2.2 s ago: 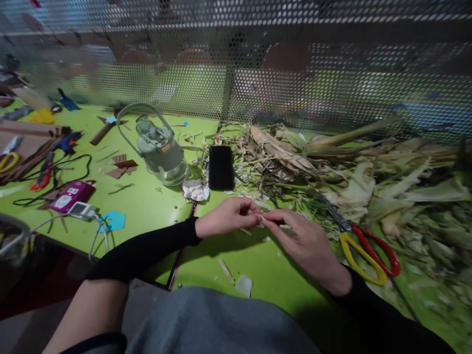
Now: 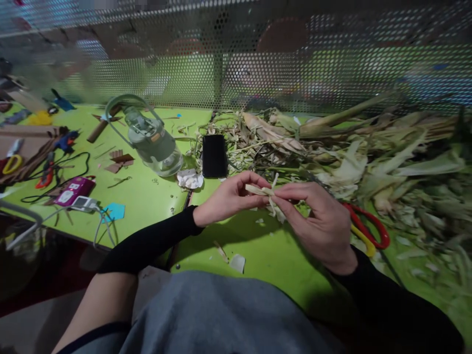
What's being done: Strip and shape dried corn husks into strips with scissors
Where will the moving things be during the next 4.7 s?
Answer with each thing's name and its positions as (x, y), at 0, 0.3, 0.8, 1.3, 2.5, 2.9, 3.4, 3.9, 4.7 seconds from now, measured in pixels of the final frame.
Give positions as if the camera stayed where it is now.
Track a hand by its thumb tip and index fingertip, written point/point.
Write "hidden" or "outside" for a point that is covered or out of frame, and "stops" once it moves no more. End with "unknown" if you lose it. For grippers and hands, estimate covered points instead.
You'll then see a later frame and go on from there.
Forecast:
knotted bundle of pale corn husk strips: (268, 194) (270, 195) (271, 198) (271, 198) (272, 201) (272, 202) (270, 203) (262, 212) (270, 199)
left hand: (280, 203)/(266, 188) (279, 201)/(269, 190) (275, 201)/(262, 182) (281, 203)/(272, 191) (275, 207)/(274, 196) (272, 203)/(269, 200) (277, 202)/(263, 199) (271, 206)/(259, 204) (276, 197)/(263, 192)
right hand: (273, 194)/(268, 199) (275, 196)/(272, 199) (277, 211)/(264, 214) (277, 199)/(268, 199) (272, 198)/(283, 199) (268, 196)/(281, 192) (270, 195)/(277, 196) (273, 202)/(267, 207) (276, 193)/(279, 188)

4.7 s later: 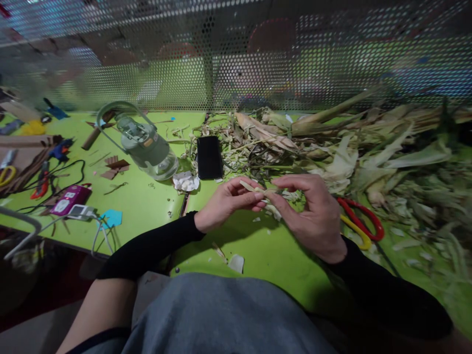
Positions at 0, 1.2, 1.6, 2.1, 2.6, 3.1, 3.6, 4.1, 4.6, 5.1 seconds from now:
knotted bundle of pale corn husk strips: (264, 198) (265, 198) (264, 199) (265, 200) (265, 201) (261, 196) (259, 194) (255, 193) (261, 197) (258, 195)
left hand: (269, 195)/(258, 190) (267, 201)/(263, 197) (268, 205)/(265, 202) (267, 204)/(265, 201) (276, 212)/(265, 203) (272, 201)/(258, 195) (265, 195)/(254, 190) (262, 186)/(251, 186) (271, 201)/(257, 195) (271, 203)/(258, 195)
right hand: (269, 191)/(272, 186) (265, 196)/(268, 204) (264, 198)/(267, 207) (261, 201)/(273, 213) (264, 198)/(274, 209) (257, 194)/(258, 184) (265, 188)/(261, 184) (258, 201)/(248, 193) (261, 189)/(264, 195) (260, 189)/(263, 194)

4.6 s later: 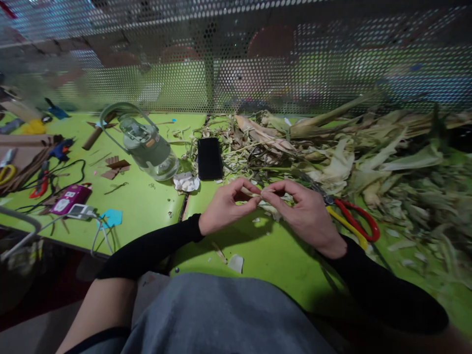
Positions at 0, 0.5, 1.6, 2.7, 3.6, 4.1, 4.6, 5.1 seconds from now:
knotted bundle of pale corn husk strips: (260, 198) (258, 196) (254, 193) (260, 197) (254, 198) (253, 197) (251, 197) (250, 188)
left hand: (270, 201)/(257, 195) (270, 203)/(258, 196) (268, 193)/(253, 190) (267, 194)/(256, 194) (257, 188)/(246, 189) (252, 182)/(239, 183) (255, 188)/(245, 190) (248, 175)/(237, 179)
right hand: (260, 190)/(264, 196) (260, 189)/(262, 195) (255, 186)/(261, 189) (253, 187)/(261, 193) (253, 191)/(255, 194) (314, 181)/(319, 187) (244, 196)/(250, 208) (274, 186)/(274, 193)

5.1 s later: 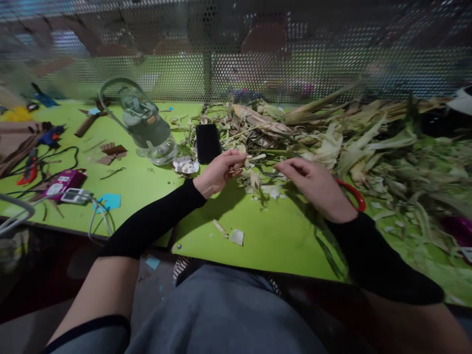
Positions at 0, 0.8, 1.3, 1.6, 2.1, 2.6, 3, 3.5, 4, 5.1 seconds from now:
knotted bundle of pale corn husk strips: (250, 167) (246, 173) (246, 175) (246, 176) (244, 174) (263, 194) (252, 192) (266, 209) (251, 180) (259, 171)
left hand: (247, 155)/(238, 158) (244, 158)/(235, 161) (246, 161)/(235, 163) (245, 161)/(235, 163) (244, 159)/(234, 162) (270, 194)/(257, 192) (261, 184)/(249, 183) (271, 213)/(259, 211) (251, 172)/(235, 172) (268, 162)/(250, 160)
right hand: (273, 163)/(272, 172) (304, 162)/(301, 166) (296, 167)/(292, 169) (310, 151)/(304, 154) (355, 133)/(355, 134) (270, 190)/(262, 191) (266, 182)/(263, 180) (266, 198)/(265, 199) (260, 182)/(257, 185) (293, 155)/(290, 160)

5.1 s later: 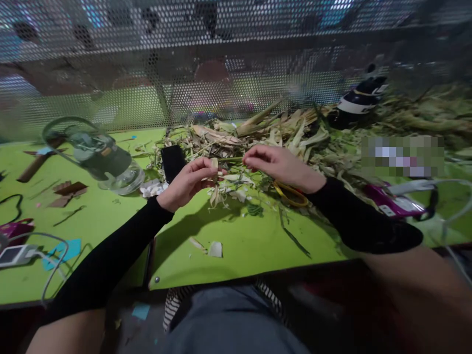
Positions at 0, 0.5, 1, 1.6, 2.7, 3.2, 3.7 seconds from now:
knotted bundle of pale corn husk strips: (218, 179) (219, 185) (254, 167) (203, 143) (148, 113) (152, 126) hidden
large leafy bunch of green corn husks: (291, 138) (291, 138) (291, 138) (291, 138) hidden (255, 131) (264, 63)
left hand: (221, 170)/(209, 171) (225, 176)/(214, 177) (256, 162)/(250, 162) (206, 132)/(191, 140) (140, 97)/(142, 104) (147, 111)/(147, 120) unknown
right hand: (242, 160)/(243, 164) (262, 172)/(262, 179) (250, 140)/(251, 149) (278, 187)/(281, 177) unknown

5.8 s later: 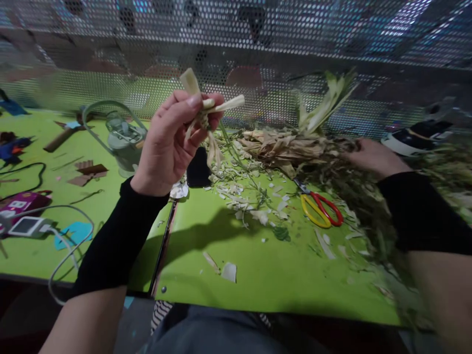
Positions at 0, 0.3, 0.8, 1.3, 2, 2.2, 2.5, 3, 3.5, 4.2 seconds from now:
knotted bundle of pale corn husk strips: (206, 108) (195, 103) (196, 95) (253, 162) (246, 177) (254, 180) (254, 182) (253, 183) (249, 180) (255, 184)
left hand: (196, 96)/(191, 104) (186, 88)/(180, 99) (185, 82)/(185, 97) (261, 151)/(242, 155) (252, 168)/(241, 169) (266, 178)/(250, 177) (264, 174)/(246, 174) (260, 176)/(245, 174) (252, 172)/(239, 172) (263, 181)/(250, 179)
right hand: (325, 142)/(326, 142) (263, 227)/(252, 186) (249, 180)/(246, 170) (263, 182)/(261, 156) (275, 162)/(274, 171) (266, 170)/(266, 178) (276, 162)/(271, 166) (284, 156)/(290, 162) (321, 140)/(330, 155) (262, 175)/(264, 185)

